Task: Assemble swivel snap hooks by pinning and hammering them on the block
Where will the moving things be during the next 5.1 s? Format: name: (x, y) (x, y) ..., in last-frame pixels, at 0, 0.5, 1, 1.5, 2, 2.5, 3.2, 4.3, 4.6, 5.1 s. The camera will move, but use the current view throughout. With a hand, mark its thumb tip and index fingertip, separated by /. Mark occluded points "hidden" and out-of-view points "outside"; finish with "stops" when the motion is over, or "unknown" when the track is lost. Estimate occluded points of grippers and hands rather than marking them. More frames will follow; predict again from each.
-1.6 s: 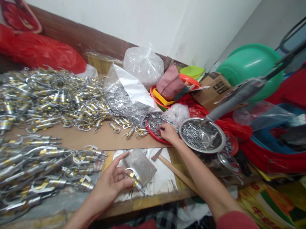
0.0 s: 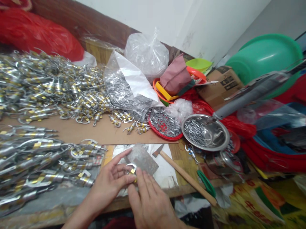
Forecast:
wooden-handled hammer: (184, 174) (183, 175) (181, 177) (180, 190) (191, 178) stops
silver and brass swivel snap hook: (134, 174) (137, 176) (137, 177) (137, 178) (138, 174) (142, 171) (139, 174) (138, 177) (137, 178) (136, 174)
left hand: (137, 174)/(130, 150) (138, 174)/(131, 150) (138, 174)/(130, 149) (138, 174)/(127, 148) (136, 174)/(135, 174) (136, 172)/(139, 170) (136, 174)/(137, 176) (139, 176)/(132, 153) (140, 178)/(135, 152) (136, 175)/(130, 149)
right hand: (137, 196)/(130, 185) (169, 170)/(163, 158) (174, 179)/(167, 165) (170, 182)/(161, 166) (166, 131)/(164, 129) (156, 140)/(154, 139) (146, 182)/(141, 176) (160, 139)/(154, 138) (165, 127)/(160, 124) (156, 136)/(153, 136)

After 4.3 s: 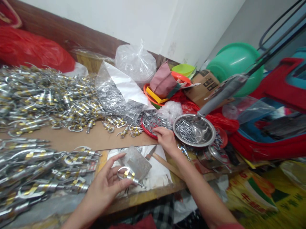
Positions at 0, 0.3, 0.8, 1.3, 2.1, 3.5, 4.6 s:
wooden-handled hammer: (172, 169) (172, 169) (172, 169) (172, 169) (173, 171) (171, 165) (174, 162)
silver and brass swivel snap hook: (124, 132) (124, 132) (124, 132) (124, 132) (124, 132) (124, 132) (130, 155)
right hand: (152, 141)/(147, 140) (158, 129)/(153, 127) (148, 138)/(146, 138) (132, 169)/(130, 171) (166, 167)/(165, 162) (168, 164)/(166, 154) (152, 128)/(151, 128)

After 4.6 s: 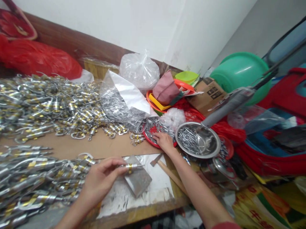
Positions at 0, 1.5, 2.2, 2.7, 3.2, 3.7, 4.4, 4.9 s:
silver and brass swivel snap hook: (130, 167) (130, 176) (127, 186) (128, 190) stops
left hand: (127, 165)/(127, 166) (124, 175)/(128, 174) (124, 179)/(126, 177) (128, 184)/(119, 163) (128, 184)/(118, 161) (127, 184)/(115, 159) stops
right hand: (154, 136)/(152, 135) (133, 182)/(129, 172) (136, 193)/(126, 186) (162, 143)/(157, 140) (161, 140)/(158, 135) (135, 180)/(132, 184) (133, 177)/(129, 175) (169, 177)/(167, 170)

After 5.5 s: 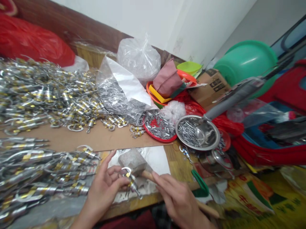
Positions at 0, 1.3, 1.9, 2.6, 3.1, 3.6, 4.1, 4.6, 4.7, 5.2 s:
wooden-handled hammer: (171, 190) (179, 177) stops
left hand: (130, 175)/(116, 151) (130, 182)/(133, 181) (131, 182)/(135, 182) (130, 184)/(129, 173) (133, 180)/(127, 158) (132, 179)/(124, 154) stops
right hand: (164, 187)/(154, 171) (150, 147)/(151, 140) (138, 184)/(142, 168) (136, 190)/(130, 185) (160, 134)/(158, 132) (161, 134)/(160, 132) (137, 174)/(132, 179) (131, 175)/(129, 178) (129, 174)/(126, 174) (168, 168)/(167, 162)

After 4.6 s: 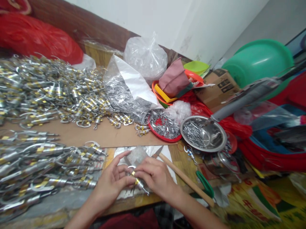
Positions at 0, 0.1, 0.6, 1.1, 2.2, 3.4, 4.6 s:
wooden-handled hammer: (183, 176) (183, 176) (183, 176) (177, 190) (191, 182) stops
silver and brass swivel snap hook: (137, 179) (137, 180) (136, 179) (137, 180) (141, 176) (139, 170) (141, 173)
left hand: (137, 177)/(130, 152) (137, 177)/(130, 152) (137, 177)/(130, 152) (138, 177)/(128, 151) (137, 177)/(140, 175) (137, 174)/(138, 162) (136, 172)/(137, 174)
right hand: (136, 173)/(134, 175) (134, 171)/(132, 172) (172, 168)/(171, 161) (174, 191)/(159, 176) (164, 129)/(164, 127) (145, 164)/(146, 159) (152, 186)/(141, 180)

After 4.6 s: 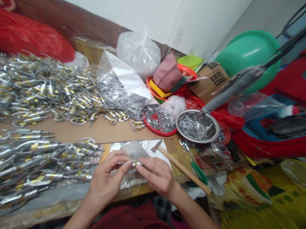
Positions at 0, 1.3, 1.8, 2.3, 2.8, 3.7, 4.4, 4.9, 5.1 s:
wooden-handled hammer: (181, 167) (181, 167) (181, 167) (181, 167) (181, 167) (179, 166) (165, 179) (180, 161) (180, 165)
silver and brass swivel snap hook: (135, 163) (133, 170) (132, 170) (132, 169) (132, 170) (132, 170) (131, 171) hidden hidden
left hand: (130, 163)/(132, 165) (133, 167)/(127, 150) (132, 170)/(126, 150) (132, 169)/(126, 149) (133, 169)/(126, 150) (132, 169)/(126, 149) (135, 170)/(129, 149) unknown
right hand: (145, 174)/(135, 170) (159, 128)/(159, 125) (159, 127)/(160, 124) (160, 125)/(156, 125) (138, 166)/(130, 166) (171, 160)/(171, 157) (157, 176)/(144, 163) (168, 149)/(166, 145) (154, 135)/(148, 131)

